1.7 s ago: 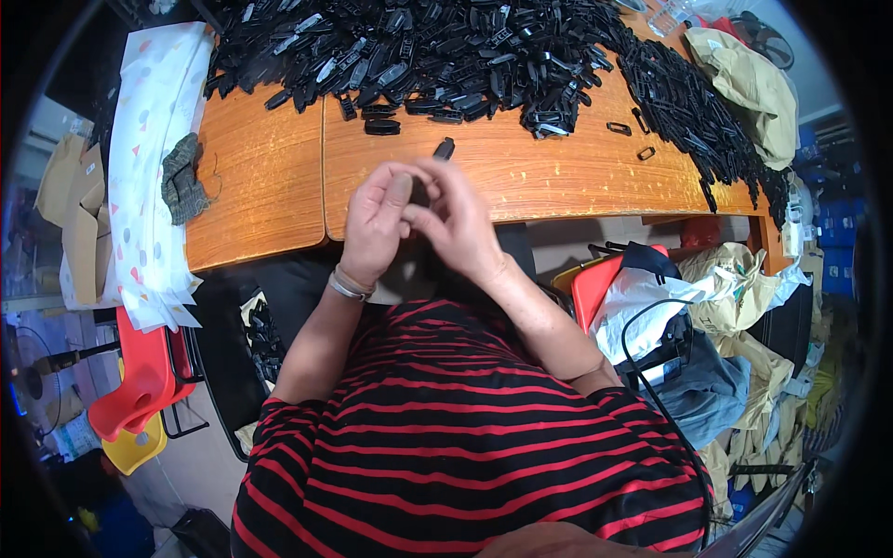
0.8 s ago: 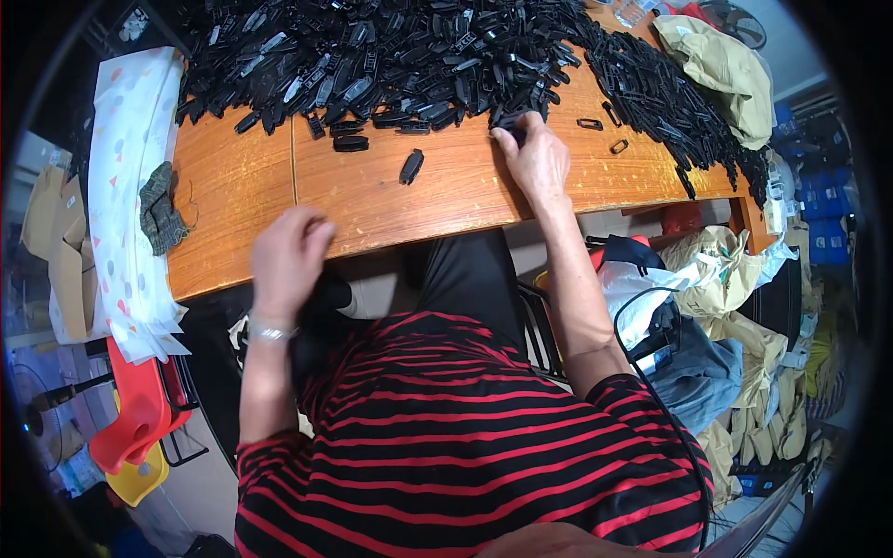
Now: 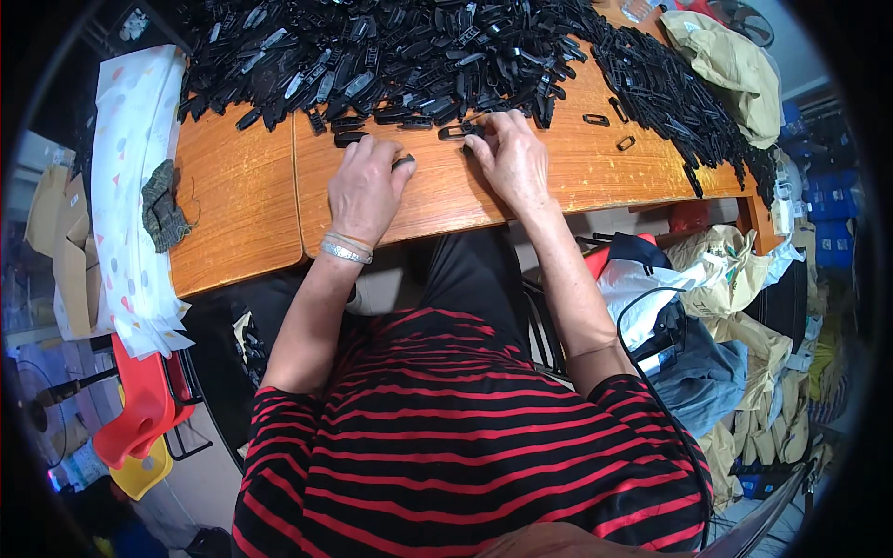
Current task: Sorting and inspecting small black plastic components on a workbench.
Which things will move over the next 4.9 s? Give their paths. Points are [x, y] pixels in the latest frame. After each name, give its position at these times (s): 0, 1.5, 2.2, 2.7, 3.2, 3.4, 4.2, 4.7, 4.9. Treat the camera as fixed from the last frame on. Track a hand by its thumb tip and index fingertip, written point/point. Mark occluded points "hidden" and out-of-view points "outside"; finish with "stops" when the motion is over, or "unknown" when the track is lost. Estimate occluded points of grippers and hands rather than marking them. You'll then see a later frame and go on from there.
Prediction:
black plastic buckle body: [403, 162] [390, 163] [389, 174] [388, 194] hidden hidden hidden hidden hidden
black plastic loop frame: [458, 133] [420, 150] [409, 184] hidden hidden hidden hidden hidden hidden
black plastic buckle body: [349, 138] [349, 138] [349, 138] [349, 138] [353, 139] [361, 147] [397, 147] [406, 158] [407, 157]
black plastic loop frame: hidden hidden hidden hidden hidden [480, 121] [436, 164] [429, 152] [425, 159]
left hand: [405, 164]/[397, 154] [390, 167]/[389, 154] [395, 174]/[402, 158] [373, 168]/[401, 186] [350, 140]/[344, 129] [364, 135]/[355, 132] [394, 155]/[384, 147] [408, 162]/[408, 147] [408, 165]/[407, 144]
right hand: [473, 135]/[485, 123] [431, 166]/[433, 149] [406, 197]/[413, 174] [383, 217]/[388, 173] [469, 126]/[493, 112] [478, 123]/[494, 108] [440, 166]/[452, 155] [431, 167]/[434, 146] [428, 173]/[427, 150]

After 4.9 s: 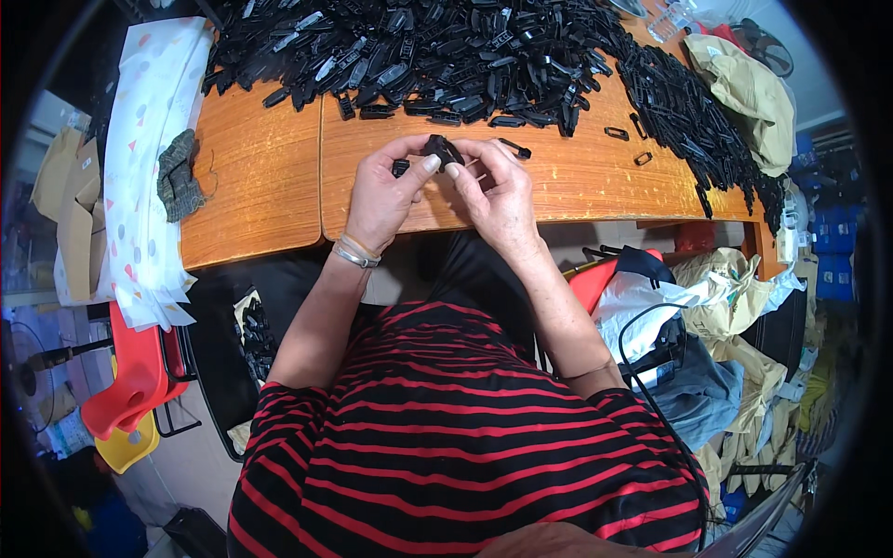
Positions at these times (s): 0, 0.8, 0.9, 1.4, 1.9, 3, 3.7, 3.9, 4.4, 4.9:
black plastic buckle body: [435, 149] [361, 224] [352, 234] hidden hidden hidden hidden hidden hidden hidden
black plastic buckle body: [377, 112] [377, 112] [377, 112] [377, 112] hidden [424, 157] hidden hidden hidden hidden
black plastic loop frame: [513, 148] [513, 148] [513, 148] [502, 144] [483, 166] [449, 172] hidden hidden hidden hidden
black plastic loop frame: hidden hidden hidden [507, 121] [507, 121] [507, 121] [504, 122] [498, 126] [480, 137] [465, 138]
left hand: [435, 158]/[435, 137] [397, 179]/[416, 197] [349, 202]/[362, 228] [345, 158]/[345, 145] [385, 114]/[372, 105] [432, 160]/[438, 144] [451, 117]/[449, 119] [451, 124]/[450, 106] [446, 126]/[447, 118] [446, 138]/[447, 122]
right hand: [454, 167]/[455, 145] [387, 225]/[398, 185] [371, 263]/[368, 222] [506, 151]/[507, 137] [487, 172]/[492, 161] [439, 185]/[449, 162] [494, 116]/[507, 111] [487, 119]/[507, 119] [482, 136]/[488, 126] [461, 152]/[467, 129]

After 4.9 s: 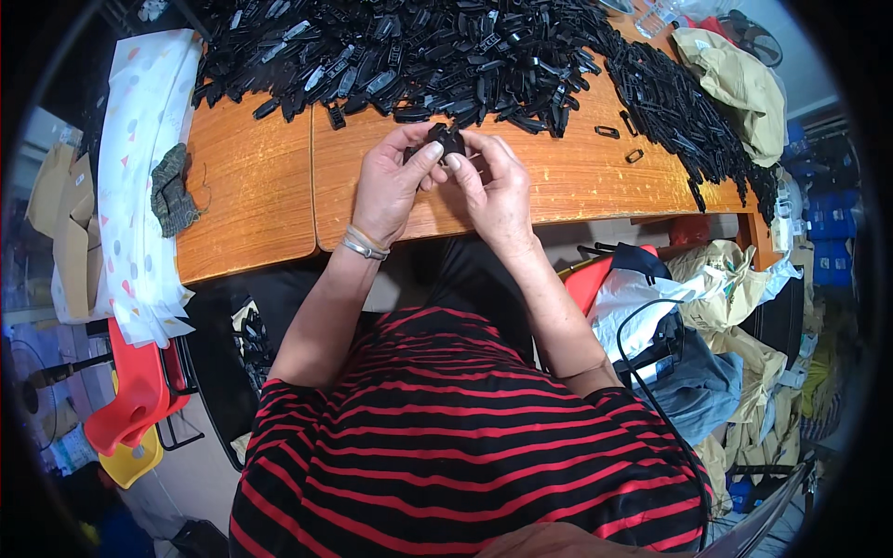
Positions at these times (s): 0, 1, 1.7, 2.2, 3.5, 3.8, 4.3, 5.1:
black plastic buckle body: [438, 138] [427, 196] hidden hidden hidden hidden hidden hidden
black plastic buckle body: [412, 114] [412, 114] [411, 118] [411, 144] [431, 147] [431, 151] [411, 206] hidden
black plastic loop frame: hidden hidden [516, 126] [482, 135] [448, 150] [446, 161] hidden hidden
left hand: [436, 144]/[437, 128] [416, 165]/[436, 185] [417, 119]/[405, 105] [411, 136]/[402, 123] [432, 158]/[430, 138] [433, 166]/[432, 143] [397, 181]/[417, 194] [324, 124]/[326, 108]
right hand: [452, 158]/[457, 134] [408, 209]/[427, 162] [518, 131]/[528, 125] [471, 136]/[484, 122] [446, 160]/[445, 140] [442, 172]/[443, 147] [386, 223]/[405, 180] [435, 139]/[434, 122]

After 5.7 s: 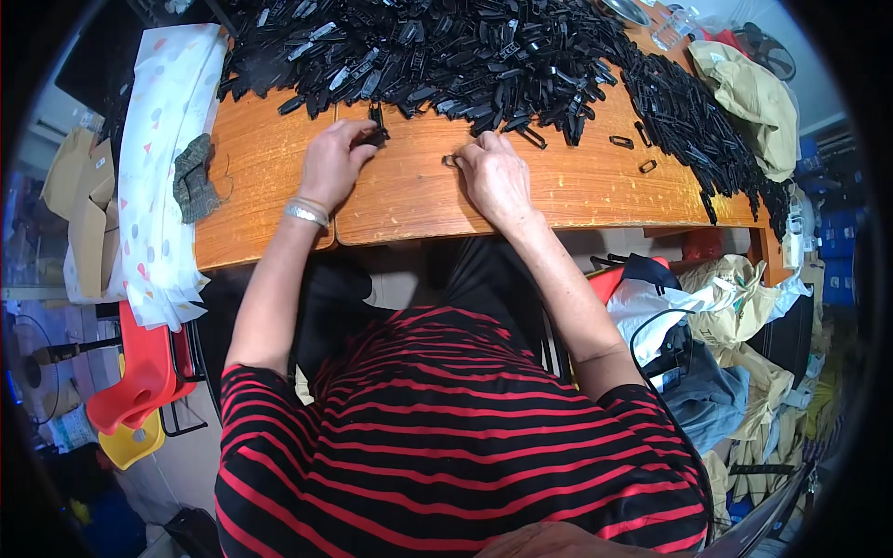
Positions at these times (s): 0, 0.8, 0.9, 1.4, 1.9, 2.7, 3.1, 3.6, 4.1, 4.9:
black plastic loop frame: [453, 160] [438, 165] [437, 169] hidden hidden hidden hidden hidden hidden hidden
black plastic buckle body: [374, 137] [424, 161] [424, 163] [420, 186] [410, 213] hidden hidden hidden hidden hidden
black plastic buckle body: [377, 116] [377, 116] [377, 116] [377, 116] [377, 116] [409, 141] [427, 153] [420, 174] [431, 190] hidden
black plastic loop frame: [533, 137] [533, 137] [533, 137] [533, 137] [533, 137] [476, 144] [445, 153] [438, 180] hidden hidden
left hand: [369, 146]/[368, 124] [422, 175]/[423, 157] [421, 176]/[422, 156] [421, 187]/[432, 175] [399, 176]/[416, 197] [402, 143]/[405, 136] [426, 156]/[430, 141] [428, 172]/[431, 153] [422, 165]/[439, 187] [416, 220]/[410, 220]
right hand: [459, 161]/[463, 152] [440, 176]/[444, 158] [440, 179]/[443, 161] [431, 200]/[449, 169] [416, 226]/[418, 182] [476, 148]/[483, 137] [446, 170]/[453, 146] [433, 190]/[447, 160] [417, 208]/[431, 166] [396, 245]/[388, 194]

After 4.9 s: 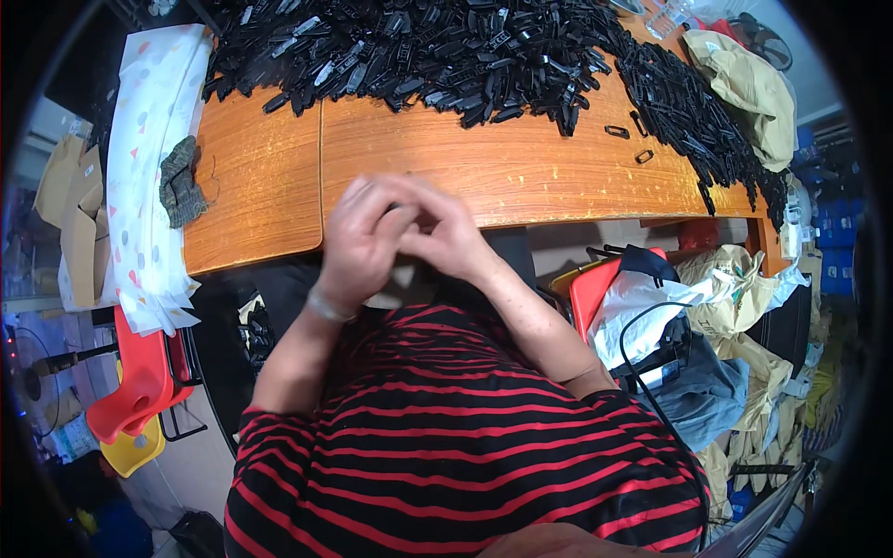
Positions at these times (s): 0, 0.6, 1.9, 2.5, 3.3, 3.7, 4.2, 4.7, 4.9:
black plastic buckle body: hidden hidden [420, 151] [429, 145] [419, 164] [416, 207] hidden hidden hidden
black plastic loop frame: hidden [505, 124] [460, 147] [451, 151] [437, 174] hidden hidden hidden hidden
black plastic loop frame: hidden hidden hidden hidden [458, 144] [458, 144] [456, 139] [454, 134] [441, 121]
left hand: [410, 217]/[404, 217] [426, 157]/[429, 126] [411, 158]/[408, 145] [428, 161]/[431, 150] [422, 174]/[424, 147] [405, 181]/[430, 198] [427, 130]/[419, 113] [419, 138]/[414, 124] [418, 140]/[415, 130]
right hand: [390, 242]/[381, 190] [509, 125]/[514, 113] [459, 158]/[468, 140] [442, 160]/[450, 142] [430, 189]/[434, 164] [404, 221]/[415, 178] [443, 144]/[467, 139] [452, 143]/[460, 126] [441, 131]/[450, 115]

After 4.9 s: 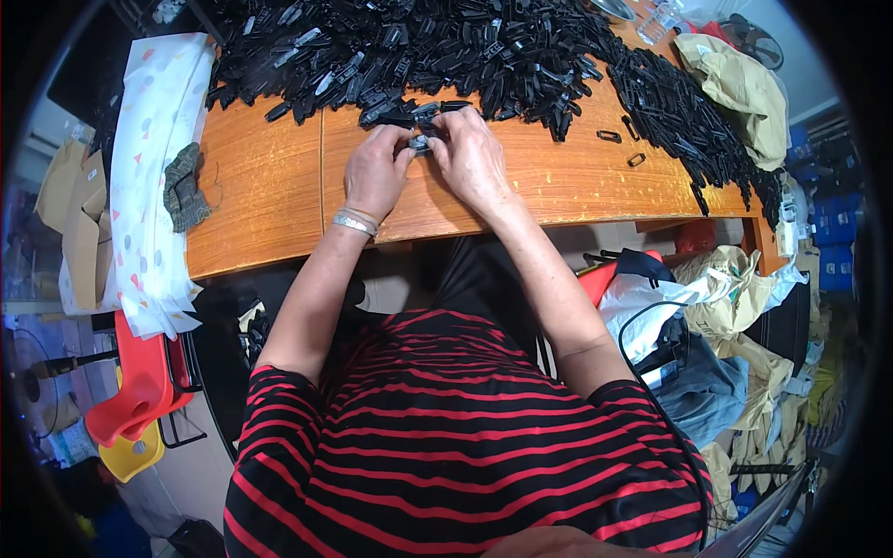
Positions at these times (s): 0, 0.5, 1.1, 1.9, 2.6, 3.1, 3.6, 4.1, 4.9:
black plastic loop frame: [431, 130] [431, 130] [422, 154] [423, 173] hidden hidden hidden hidden hidden
black plastic buckle body: [415, 133] [417, 125] [406, 141] [410, 164] hidden hidden hidden hidden hidden
black plastic buckle body: hidden [410, 186] [410, 186] [410, 186] [410, 186] [407, 184] [404, 161] [410, 166] [417, 193]
black plastic loop frame: [473, 133] [473, 133] [473, 133] [473, 133] [473, 133] [471, 149] [422, 166] [429, 172] hidden
left hand: [410, 150]/[407, 139] [417, 134]/[414, 124] [402, 146]/[405, 131] [415, 165]/[416, 145] [268, 282]/[266, 285] [399, 190]/[396, 167] [409, 177]/[409, 161] [411, 176]/[411, 157] [409, 168]/[426, 185]
right hand: [432, 140]/[440, 124] [428, 136]/[436, 123] [421, 162]/[424, 144] [421, 179]/[426, 156] [422, 196]/[422, 175] [479, 152]/[478, 142] [423, 177]/[425, 164] [427, 179]/[429, 163] [401, 209]/[415, 172]

